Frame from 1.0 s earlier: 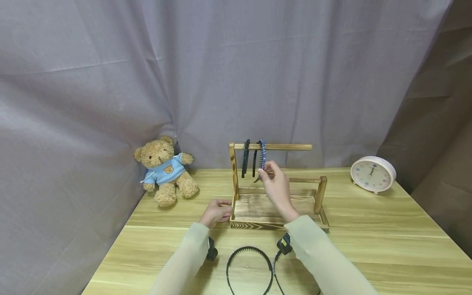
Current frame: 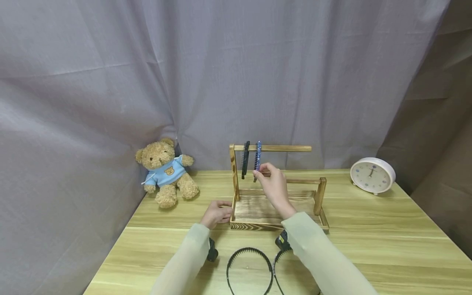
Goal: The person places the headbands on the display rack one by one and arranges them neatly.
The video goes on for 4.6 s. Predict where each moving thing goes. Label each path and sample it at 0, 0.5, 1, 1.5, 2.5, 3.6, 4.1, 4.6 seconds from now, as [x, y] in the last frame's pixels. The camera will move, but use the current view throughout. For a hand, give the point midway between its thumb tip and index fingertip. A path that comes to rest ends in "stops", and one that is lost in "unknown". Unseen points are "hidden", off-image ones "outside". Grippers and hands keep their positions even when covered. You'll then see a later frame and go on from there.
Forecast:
right hand: [263, 171] [265, 178] [270, 187] [272, 196] [281, 214] [298, 233] [305, 241] [316, 250]

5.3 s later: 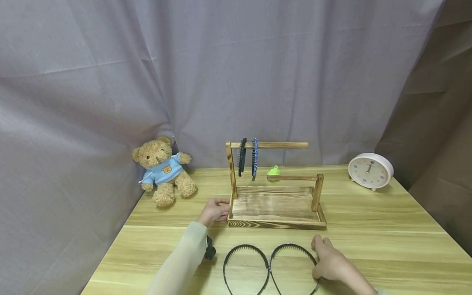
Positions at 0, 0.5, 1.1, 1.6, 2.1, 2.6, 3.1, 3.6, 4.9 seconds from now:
silver rhinestone headband: [294, 266] [298, 265] [300, 263] [298, 256] [294, 239] [296, 223] [296, 213] [293, 207] [280, 196]
right hand: [318, 259] [322, 262] [326, 259] [324, 253] [322, 240] [322, 230] [321, 223] [317, 217] [303, 207]

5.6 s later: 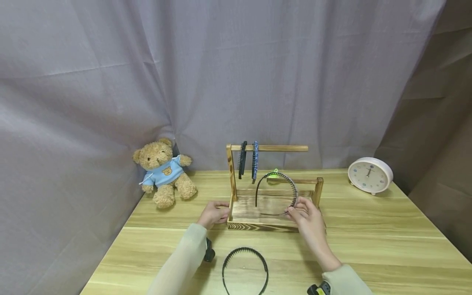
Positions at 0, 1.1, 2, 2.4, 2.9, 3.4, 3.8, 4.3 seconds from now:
silver rhinestone headband: [277, 193] [281, 191] [288, 193] [294, 191] [301, 190] [306, 191] [309, 190] [310, 190]
right hand: [297, 203] [300, 203] [305, 205] [309, 204] [314, 203] [316, 205] [318, 202] [319, 202]

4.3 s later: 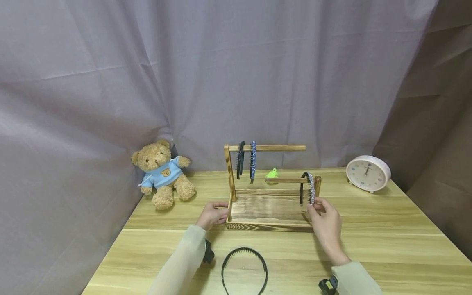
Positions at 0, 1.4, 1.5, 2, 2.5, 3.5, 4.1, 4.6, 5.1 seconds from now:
right hand: [317, 201] [319, 211] [318, 213] [309, 219] [298, 229] [276, 255] [269, 263] stops

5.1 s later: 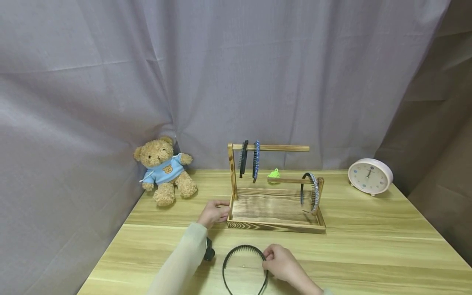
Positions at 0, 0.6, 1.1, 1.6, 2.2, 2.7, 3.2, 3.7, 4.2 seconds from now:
black toothed headband: [245, 269] [244, 268] [244, 263] [247, 254] [253, 239] [259, 227] [266, 217] [270, 210] [271, 202]
right hand: [271, 260] [269, 260] [269, 256] [272, 248] [279, 237] [284, 229] [289, 220] [292, 214] [292, 208]

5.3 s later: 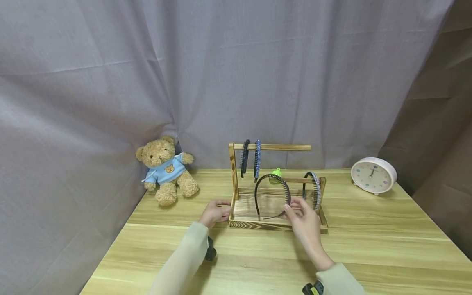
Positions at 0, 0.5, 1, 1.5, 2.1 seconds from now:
black toothed headband: [273, 195] [275, 192] [281, 189] [286, 190] [291, 192]
right hand: [293, 202] [294, 200] [299, 200] [301, 200] [303, 200]

